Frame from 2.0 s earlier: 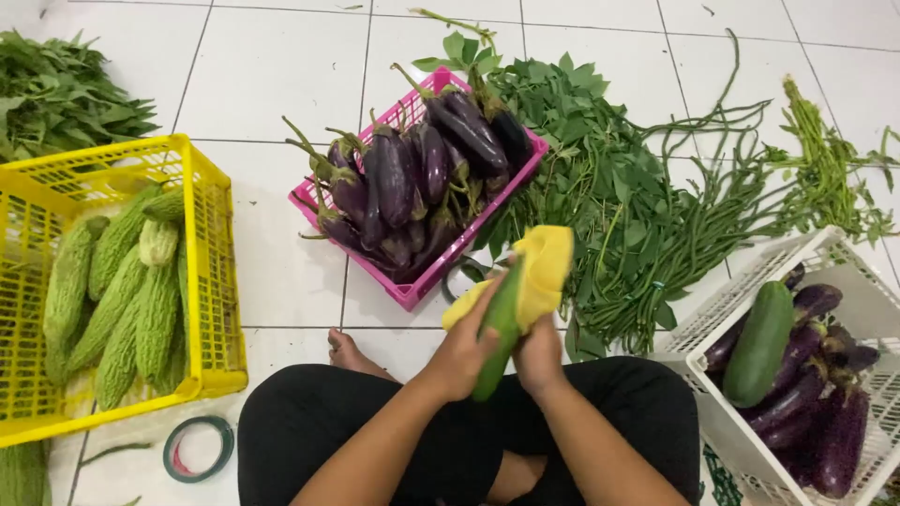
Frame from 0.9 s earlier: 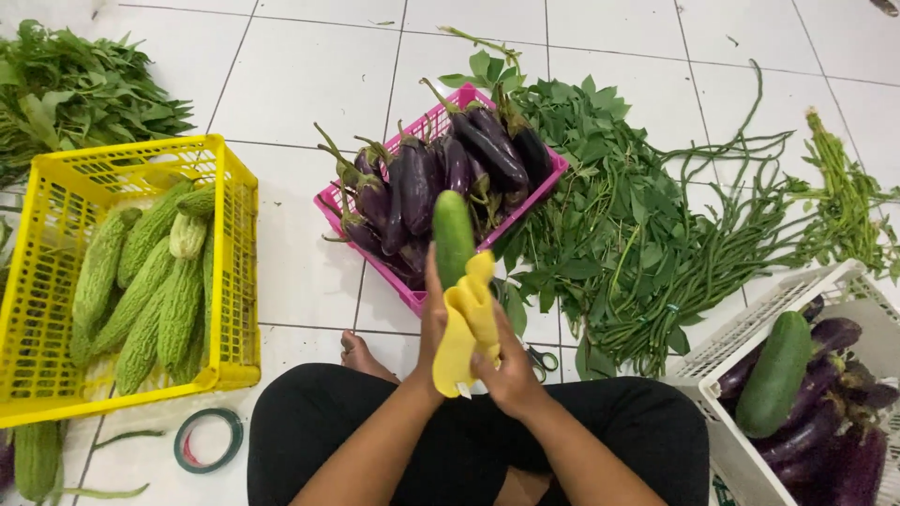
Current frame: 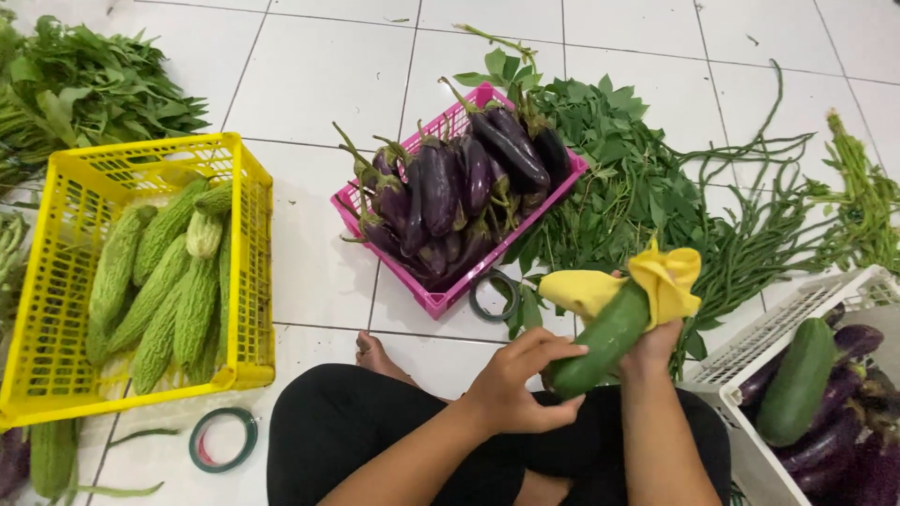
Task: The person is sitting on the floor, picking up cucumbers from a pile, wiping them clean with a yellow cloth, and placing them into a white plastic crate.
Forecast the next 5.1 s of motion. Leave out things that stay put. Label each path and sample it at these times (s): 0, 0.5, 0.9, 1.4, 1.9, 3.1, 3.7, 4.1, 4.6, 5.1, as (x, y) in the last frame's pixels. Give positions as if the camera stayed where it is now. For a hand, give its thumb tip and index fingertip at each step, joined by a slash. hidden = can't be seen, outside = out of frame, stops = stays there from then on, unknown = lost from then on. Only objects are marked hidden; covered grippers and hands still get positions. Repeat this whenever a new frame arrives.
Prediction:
green cucumber: (602, 342) (538, 365) (541, 342) (533, 347) (573, 334) (534, 367) (550, 382) (547, 323) (569, 330) (543, 360)
yellow cloth: (647, 285) (520, 319) (527, 297) (553, 280) (604, 294) (545, 284) (564, 307) (620, 306) (653, 281) (564, 326)
left hand: (572, 398)/(582, 349) (578, 368)/(542, 328) (579, 363)/(526, 287) (544, 347)/(518, 320) (556, 384)/(545, 324) (537, 330)/(542, 307) (562, 344)/(562, 369) (552, 321)/(534, 302) (574, 367)/(549, 320) (557, 376)/(543, 341)
right hand: (659, 280)/(624, 266) (607, 308)/(581, 288) (570, 337)/(550, 305) (550, 312)/(550, 279) (642, 290)/(608, 278) (552, 320)/(537, 293) (586, 300)/(581, 273) (684, 272)/(696, 265) (652, 288)/(681, 270) (576, 298)/(567, 298)

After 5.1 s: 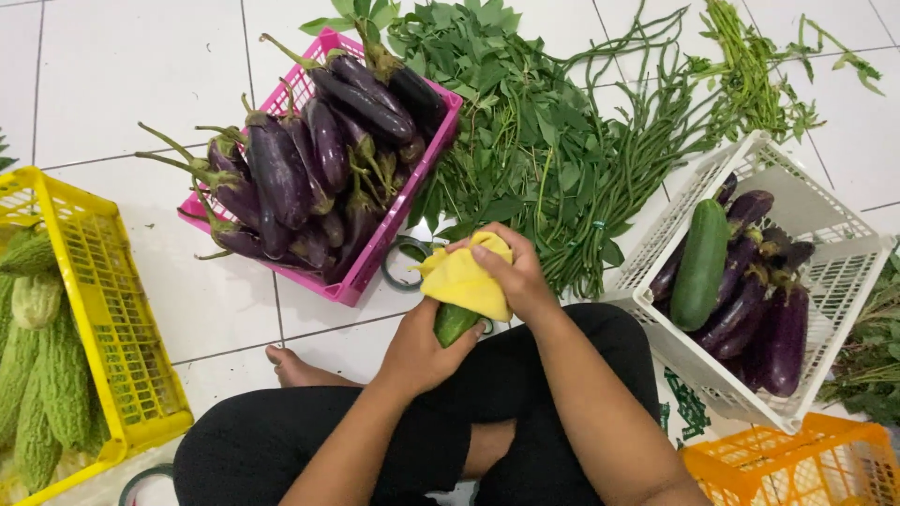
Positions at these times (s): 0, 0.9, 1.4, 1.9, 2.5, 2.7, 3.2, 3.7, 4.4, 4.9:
green cucumber: (456, 318) (464, 296) (438, 277) (479, 278) (523, 268) (525, 269) (427, 272) (451, 267) (499, 259) (480, 278)
yellow cloth: (468, 278) (490, 260) (455, 314) (459, 307) (471, 289) (473, 290) (432, 362) (440, 349) (475, 265) (500, 292)
left hand: (472, 331)/(457, 297) (411, 300)/(410, 289) (387, 282)/(388, 291) (426, 287)/(417, 252) (431, 293)/(430, 265) (434, 296)/(434, 271) (448, 305)/(428, 271) (466, 298)/(430, 238) (495, 329)/(476, 285) (498, 337)/(479, 283)
right hand: (473, 246)/(468, 247) (508, 224)/(496, 228) (468, 244)/(448, 263) (461, 245)/(446, 259) (478, 228)/(462, 239) (483, 225)/(466, 235) (455, 263)/(438, 269) (466, 266)/(450, 266) (532, 238)/(513, 235) (513, 236)/(497, 236)

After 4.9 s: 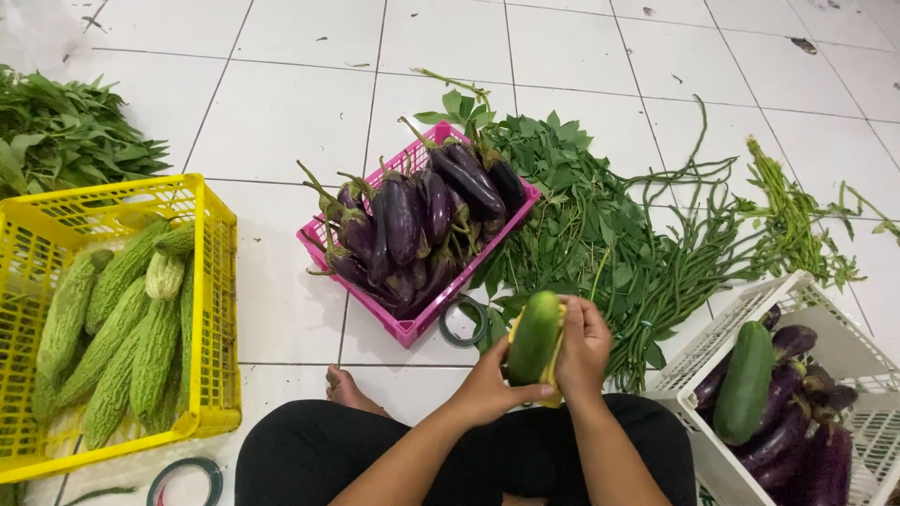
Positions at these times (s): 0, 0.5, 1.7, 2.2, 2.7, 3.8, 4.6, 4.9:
green cucumber: (534, 339) (517, 318) (524, 312) (536, 349) (524, 348) (486, 341) (516, 345) (516, 343)
yellow cloth: (553, 354) (599, 303) (498, 335) (549, 296) (520, 301) (477, 293) (521, 295) (519, 293)
left hand: (548, 395)/(528, 344) (532, 372)/(516, 356) (525, 402)/(517, 366) (526, 402)/(524, 359) (521, 394)/(513, 333) (508, 361)/(494, 331) (510, 389)/(504, 325) (512, 387)/(500, 324)
right hand: (572, 306)/(555, 303) (674, 318)/(637, 283) (508, 324)/(523, 277) (594, 289)/(586, 308) (555, 304)/(537, 307) (498, 329)/(493, 292) (550, 303)/(555, 276) (549, 303)/(549, 281)

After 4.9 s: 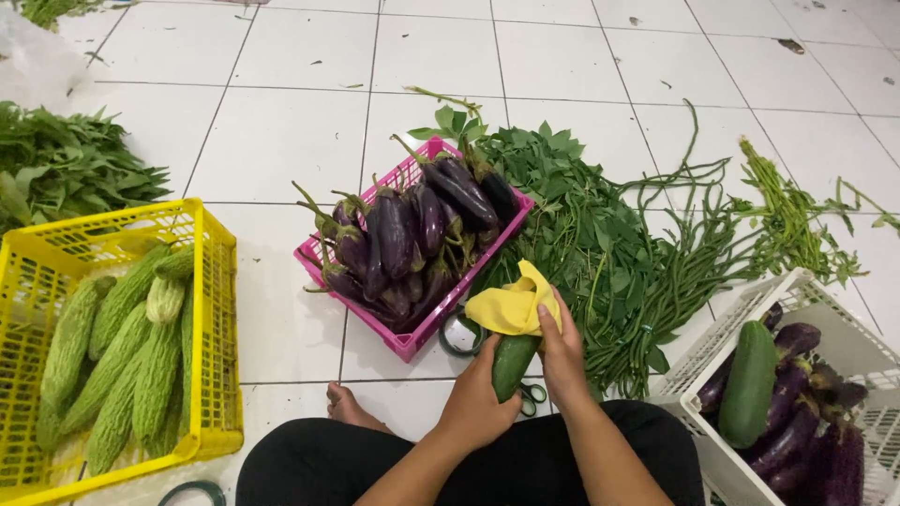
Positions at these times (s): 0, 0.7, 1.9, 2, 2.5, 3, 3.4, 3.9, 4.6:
green cucumber: (515, 354) (497, 326) (535, 342) (524, 341) (477, 326) (518, 326) (534, 324) (544, 341) (513, 329)
yellow cloth: (515, 304) (486, 312) (572, 302) (555, 314) (511, 337) (547, 332) (575, 320) (587, 327) (503, 325)
left hand: (513, 399)/(498, 336) (501, 382)/(489, 330) (524, 375)/(502, 322) (523, 370)/(489, 311) (503, 346)/(455, 301) (516, 354)/(492, 303) (529, 374)/(494, 306) (519, 391)/(518, 323) (508, 403)/(507, 368)
right hand: (545, 311)/(545, 290) (504, 331)/(509, 314) (598, 298)/(583, 295) (577, 304)/(560, 301) (522, 366)/(505, 353) (541, 354)/(513, 349) (558, 343)/(540, 327) (569, 326)/(580, 284) (520, 326)/(550, 280)

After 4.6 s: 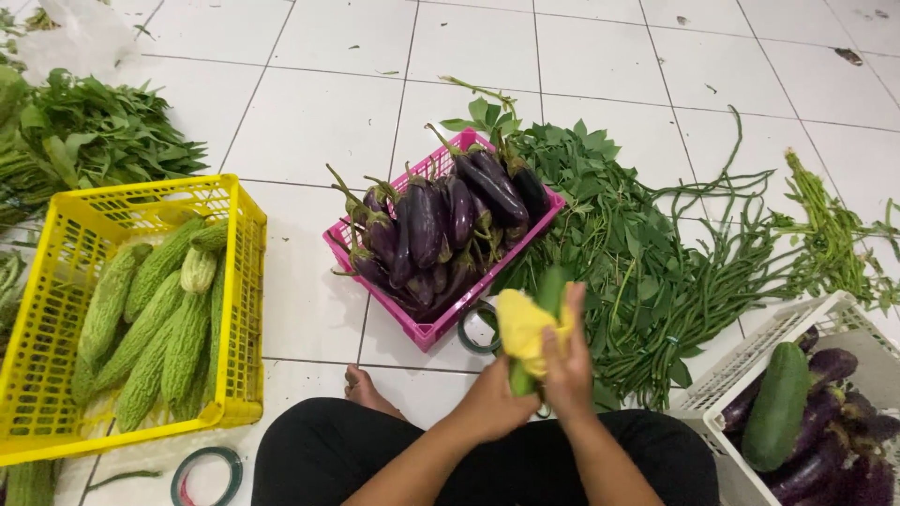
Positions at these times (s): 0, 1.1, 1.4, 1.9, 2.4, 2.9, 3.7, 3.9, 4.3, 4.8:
green cucumber: (539, 330) (563, 367) (515, 321) (567, 370) (541, 344) (551, 366) (503, 305) (514, 319) (546, 354) (516, 362)
yellow cloth: (529, 326) (584, 308) (506, 332) (579, 309) (539, 317) (567, 305) (496, 390) (539, 329) (584, 304) (527, 314)
left hand: (529, 404)/(528, 369) (530, 432)/(548, 357) (525, 406)/(524, 362) (525, 437)/(551, 353) (528, 409)/(529, 348) (526, 427)/(540, 343) (515, 335)/(484, 281) (528, 345)/(501, 291) (563, 418)/(535, 319) (531, 374)/(522, 329)
right hand: (547, 328)/(580, 284) (618, 304)/(609, 308) (506, 346)/(535, 295) (629, 301)/(606, 297) (538, 328)/(579, 293) (581, 306)/(581, 288) (531, 351)/(497, 350) (538, 346)/(519, 330) (591, 317)/(585, 290) (543, 328)/(568, 287)

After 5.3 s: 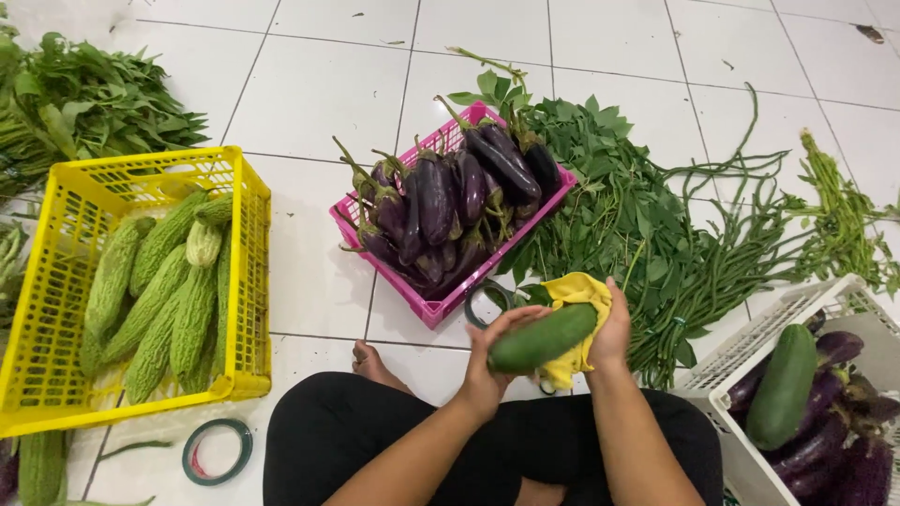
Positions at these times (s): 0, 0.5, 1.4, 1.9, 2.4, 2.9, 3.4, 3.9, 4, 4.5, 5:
green cucumber: (544, 337) (507, 339) (515, 374) (537, 366) (567, 361) (572, 413) (559, 461) (522, 356) (529, 354) (634, 425) (787, 456)
yellow cloth: (578, 312) (547, 357) (518, 304) (529, 335) (592, 331) (573, 350) (600, 385) (526, 420) (521, 425) (608, 431) (615, 471)
left hand: (467, 323)/(539, 309) (412, 326)/(507, 302) (496, 308)/(503, 303) (514, 334)/(522, 306) (595, 377)/(572, 340) (532, 347)/(565, 328) (604, 445)/(591, 379) (465, 345)/(515, 335) (461, 350)/(518, 345) (631, 476)/(572, 357) (605, 454)/(590, 439)
right hand: (614, 284)/(586, 285) (569, 280)/(565, 318) (524, 325)/(529, 277) (567, 320)/(574, 276) (608, 343)/(591, 339) (591, 337)/(614, 300) (612, 360)/(604, 350) (519, 465)/(549, 397) (528, 452)/(559, 389) (666, 407)/(646, 394) (843, 444)/(833, 421)

